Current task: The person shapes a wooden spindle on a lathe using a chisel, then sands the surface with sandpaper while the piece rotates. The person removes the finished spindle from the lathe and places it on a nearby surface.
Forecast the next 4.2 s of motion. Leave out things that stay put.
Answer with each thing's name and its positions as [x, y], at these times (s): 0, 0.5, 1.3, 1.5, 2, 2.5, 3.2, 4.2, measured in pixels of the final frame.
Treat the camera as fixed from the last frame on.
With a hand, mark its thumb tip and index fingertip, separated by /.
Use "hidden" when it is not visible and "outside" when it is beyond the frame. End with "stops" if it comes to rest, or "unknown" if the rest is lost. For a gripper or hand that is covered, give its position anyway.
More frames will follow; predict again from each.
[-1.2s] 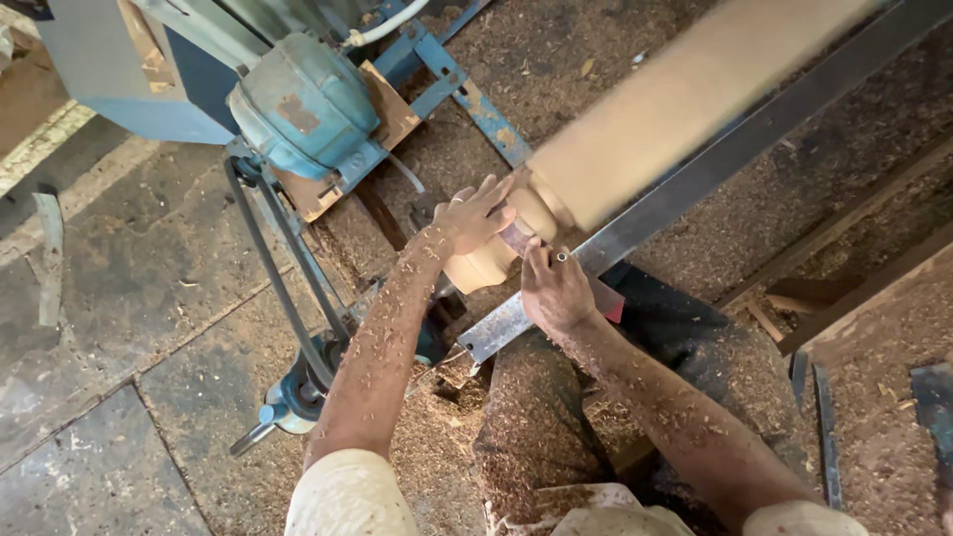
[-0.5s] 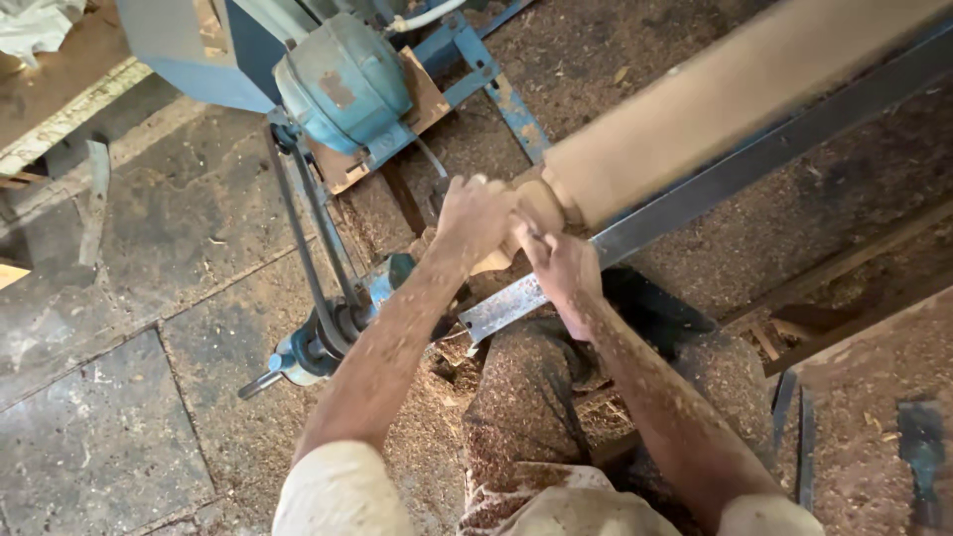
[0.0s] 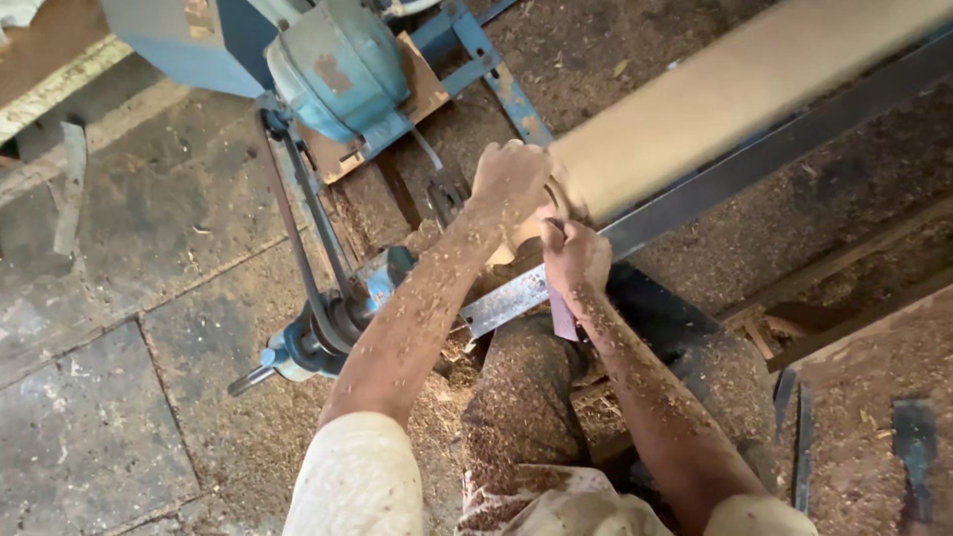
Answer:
pinkish sandpaper strip: [560, 208] [560, 212] [540, 223] [550, 225] [531, 233] [529, 236] [540, 228] [535, 222]
left hand: [536, 197]/[533, 183] [538, 193]/[538, 185] [525, 205]/[529, 196] [537, 192]/[536, 189] [518, 228]/[512, 208] [517, 227]/[512, 208] [522, 222]/[515, 204] [522, 210]/[518, 197]
right hand: [543, 221]/[556, 238] [547, 222]/[555, 238] [533, 231]/[541, 239] [542, 225]/[552, 244] [524, 237]/[540, 244] [524, 242]/[540, 251] [529, 230]/[538, 239] [525, 228]/[538, 237]

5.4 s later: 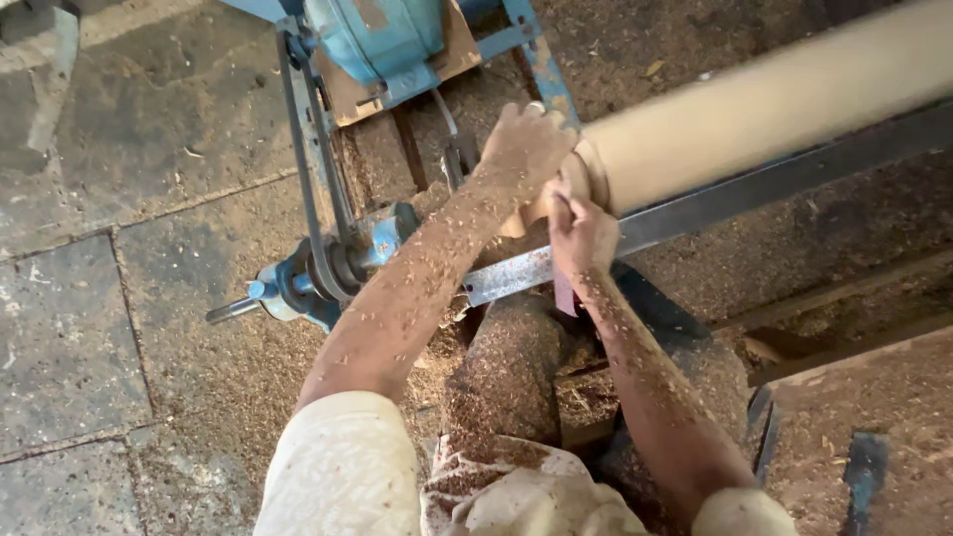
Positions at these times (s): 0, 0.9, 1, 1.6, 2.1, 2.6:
pinkish sandpaper strip: [563, 191] [553, 202] [558, 201] [564, 195] [610, 171] [567, 177]
left hand: [551, 160]/[552, 150] [543, 171]/[542, 160] [544, 170]/[542, 159] [544, 174]/[543, 162] [613, 143]/[599, 128] [559, 177]/[567, 150]
right hand: [552, 198]/[554, 194] [542, 212]/[558, 224] [545, 209]/[561, 221] [555, 202]/[562, 209] [604, 203]/[614, 185] [570, 234]/[576, 191]

